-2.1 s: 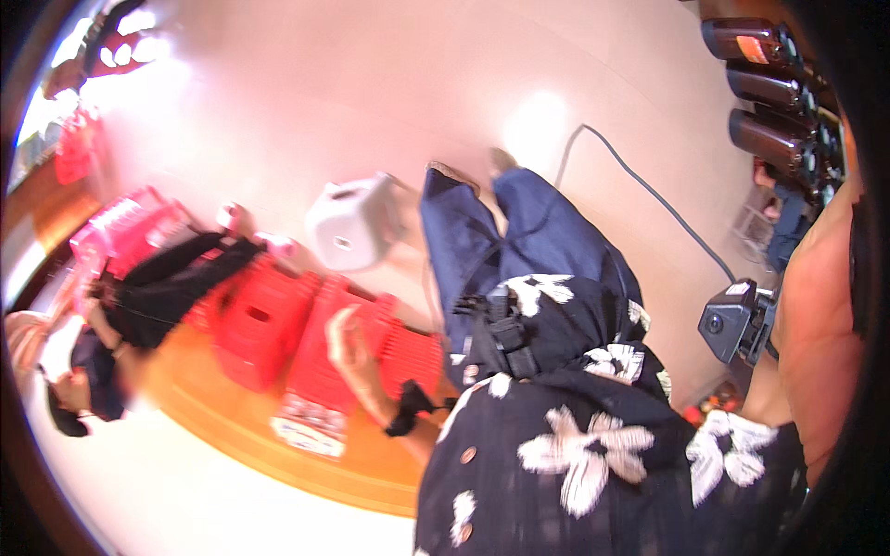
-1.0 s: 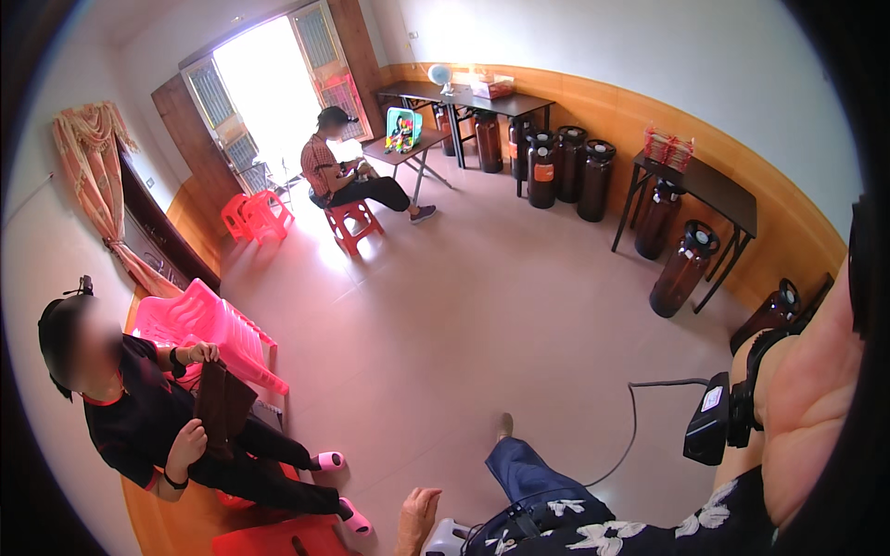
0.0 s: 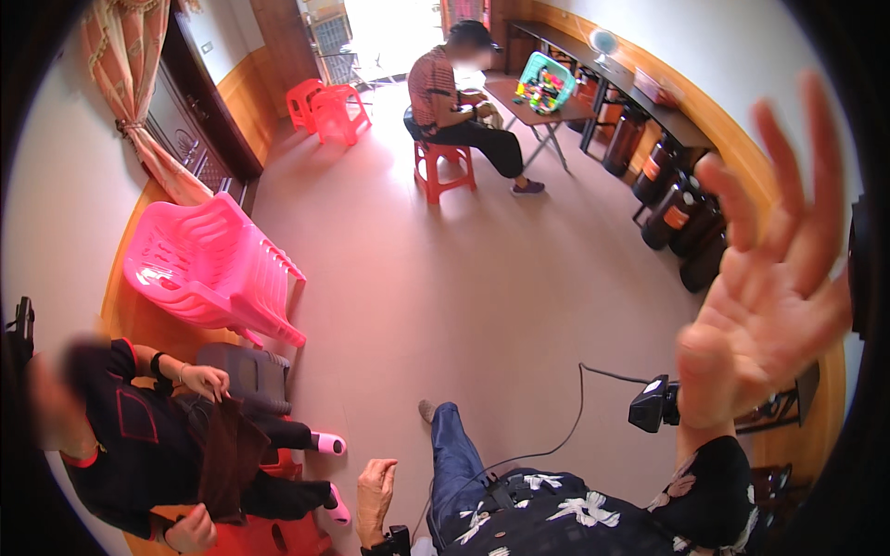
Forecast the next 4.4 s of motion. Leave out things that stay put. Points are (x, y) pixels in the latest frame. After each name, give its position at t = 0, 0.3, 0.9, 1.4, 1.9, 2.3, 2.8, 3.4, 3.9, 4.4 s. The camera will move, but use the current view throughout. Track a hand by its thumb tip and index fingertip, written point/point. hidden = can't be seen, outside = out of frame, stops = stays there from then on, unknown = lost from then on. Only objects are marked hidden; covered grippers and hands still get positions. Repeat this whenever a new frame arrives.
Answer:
left hand: (392, 463)/(394, 458) (349, 362)/(350, 358) (348, 167)/(350, 166) (336, 128)/(338, 129) (307, 84)/(307, 85) (315, 57)/(317, 58) (327, 41)/(328, 42) (351, 36)/(353, 35) (367, 27)/(371, 30) (390, 12)/(392, 12)

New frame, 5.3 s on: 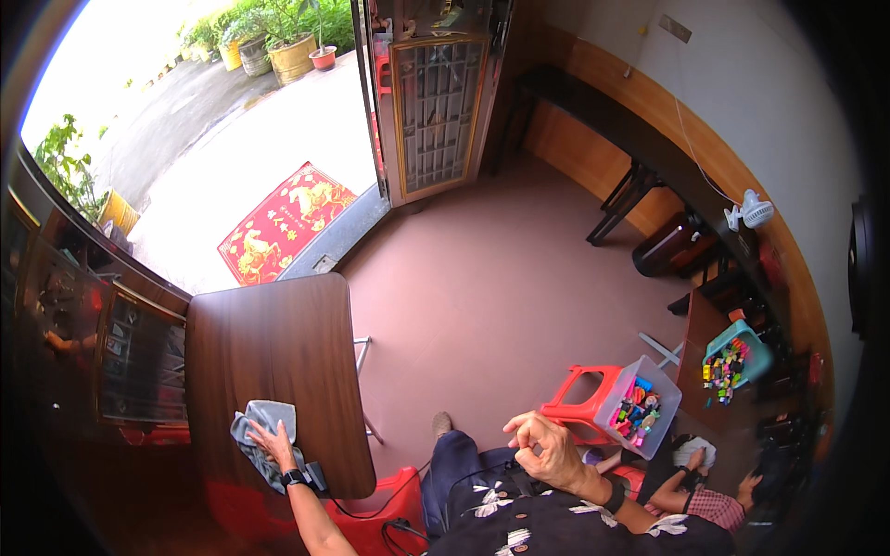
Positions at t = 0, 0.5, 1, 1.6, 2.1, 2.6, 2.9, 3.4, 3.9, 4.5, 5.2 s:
light blue-gray cloth: (267, 438) (276, 420) (355, 390) (537, 168) (611, 157) (652, 134) (682, 166) (691, 183) (693, 213) (674, 243) (677, 275)
left hand: (280, 420)/(247, 416) (275, 398)/(271, 405) (351, 343)/(343, 341) (505, 148)/(503, 151) (596, 125)/(601, 135) (646, 102)/(649, 113) (662, 148)/(664, 146) (672, 186)/(676, 196) (689, 202)/(691, 217) (686, 232)/(687, 227) (673, 239)/(668, 231)
right hand: (520, 442)/(527, 440) (511, 383)/(513, 377) (557, 285)/(559, 279) (597, 198)/(600, 190) (591, 182)/(611, 174) (636, 205)/(637, 211) (674, 173)/(662, 182) (694, 175)/(689, 180) (690, 218)/(678, 224) (676, 249)/(664, 253) (683, 279)/(674, 286)

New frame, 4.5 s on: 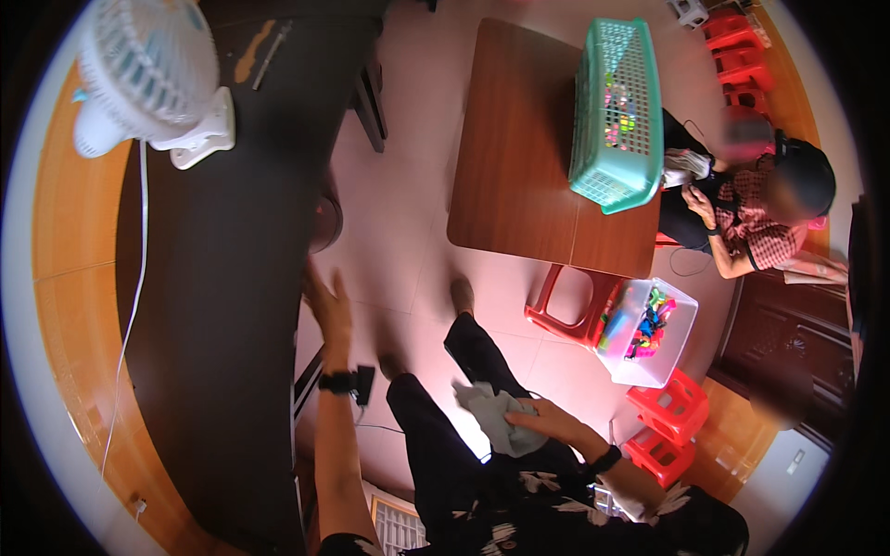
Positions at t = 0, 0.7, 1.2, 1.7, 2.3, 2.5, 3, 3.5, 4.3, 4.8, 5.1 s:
light blue-gray cloth: (498, 417) (539, 373) (542, 365) (478, 499) (481, 495) (482, 466) (503, 484) (576, 524) (636, 548) (597, 536) (573, 528)
brown plastic keg with black handle and orange label: (325, 220) (328, 235) (384, 350) (475, 477) (525, 474) (540, 463) (607, 514) (636, 518) (618, 535) (632, 522) (632, 514)
left hand: (336, 268)/(312, 255) (335, 257)/(318, 266) (389, 377)/(381, 379) (502, 497)/(499, 500) (564, 511)/(557, 514) (583, 504)/(582, 503) (646, 525)/(647, 523) (685, 521)/(690, 517) (656, 551)/(666, 542) (669, 541)/(685, 532) (672, 534)/(686, 523)
right hand: (509, 411)/(502, 407) (561, 379)/(553, 366) (563, 373)/(549, 358) (490, 502)/(465, 491) (479, 498)/(476, 492) (481, 471)/(482, 468) (501, 490)/(500, 487) (575, 528)/(573, 523) (635, 543)/(643, 546) (593, 534)/(595, 534) (572, 528)/(573, 526)

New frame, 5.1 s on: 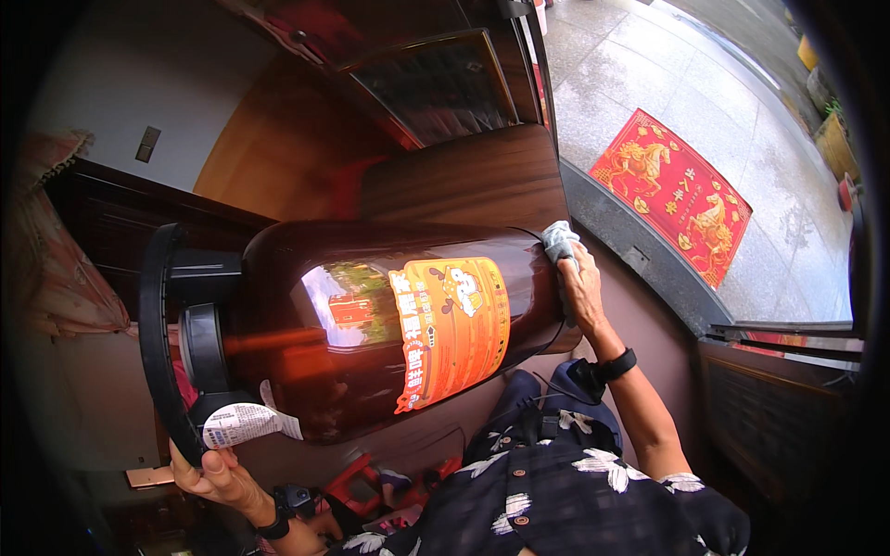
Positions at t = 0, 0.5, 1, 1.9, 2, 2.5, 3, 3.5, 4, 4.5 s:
light blue-gray cloth: (560, 243) (249, 273) (544, 272) (571, 253) (566, 259) (324, 316) (506, 226) (533, 260) (292, 345) (490, 226)
brown plastic keg with black handle and orange label: (375, 327) (375, 354) (378, 345) (378, 324) (377, 325) (395, 324) (380, 329) (377, 343) (382, 344) (360, 343)
left hand: (203, 452)/(173, 405) (236, 436)/(196, 422) (197, 451)/(151, 382) (216, 442)/(180, 419) (230, 445)/(200, 428) (250, 463)/(220, 450) (246, 450)/(187, 401) (202, 401)/(189, 378) (264, 484)/(226, 473) (194, 438)/(193, 431)
right hand: (564, 258)/(557, 241) (291, 346)/(268, 301) (550, 295)/(544, 275) (569, 251)/(571, 242) (566, 254)/(564, 247) (336, 425)/(294, 388) (512, 254)/(504, 242) (514, 292)/(520, 269) (304, 419)/(264, 384) (479, 253)/(481, 235)

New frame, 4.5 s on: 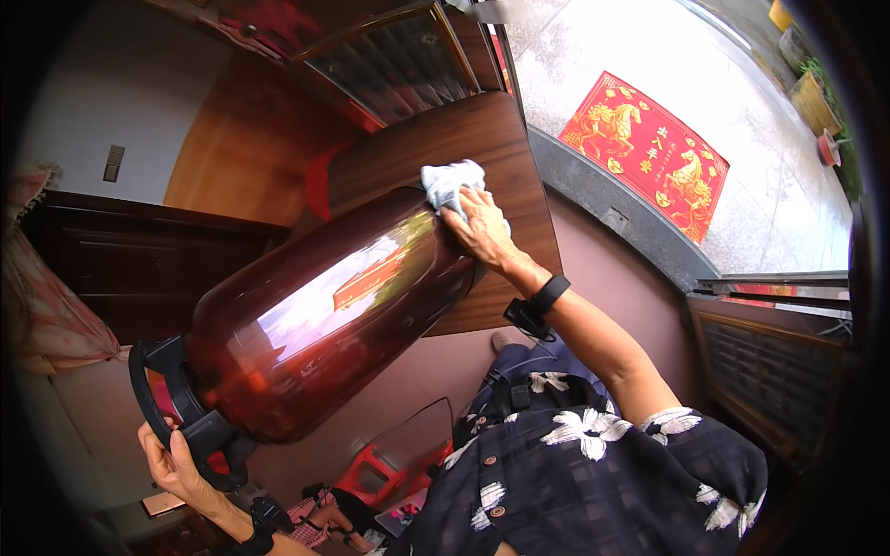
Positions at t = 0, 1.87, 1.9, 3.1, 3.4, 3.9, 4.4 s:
light blue-gray cloth: (453, 186) (449, 210) (450, 211) (476, 286) (388, 220) (453, 273) (445, 258)
brown plastic keg with black handle and orange label: (327, 317) (347, 350) (346, 349) (371, 393) (367, 401) (373, 391) (377, 384)
left hand: (172, 429)/(171, 423) (221, 467)/(224, 464) (224, 469)/(227, 466) (291, 475)/(299, 480) (283, 469)/(295, 478) (275, 464)/(287, 472) (274, 456)/(287, 465)
right hand: (444, 214)/(446, 197) (437, 197)/(430, 203) (434, 195)/(427, 204) (473, 293)/(474, 281) (408, 275)/(385, 248) (461, 273)/(456, 267) (449, 252)/(449, 247)

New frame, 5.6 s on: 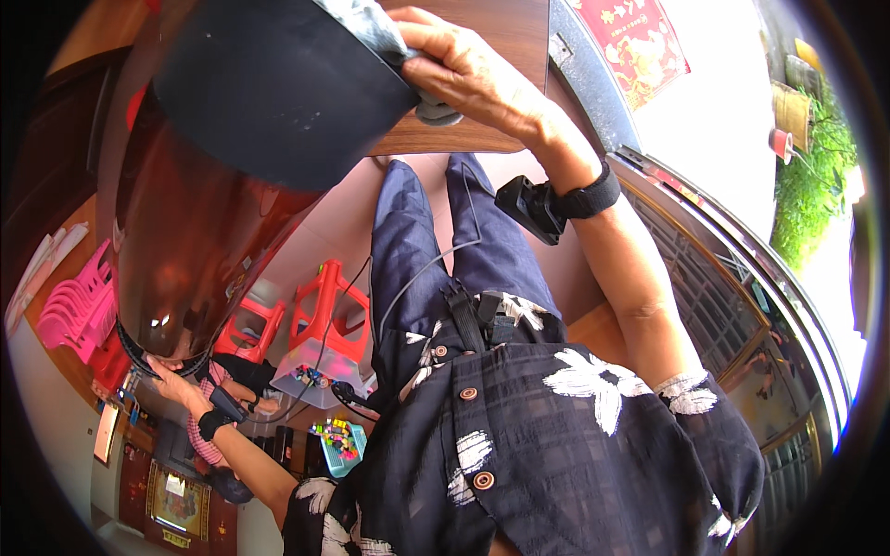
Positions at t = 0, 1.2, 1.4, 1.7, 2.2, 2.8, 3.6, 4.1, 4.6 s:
light blue-gray cloth: (382, 35) hidden hidden outside (542, 21) outside (697, 222) (654, 211) (806, 256)
brown plastic keg with black handle and orange label: (229, 188) (185, 97) (172, 75) (84, 169) hidden hidden (813, 134) (729, 161) (787, 241)

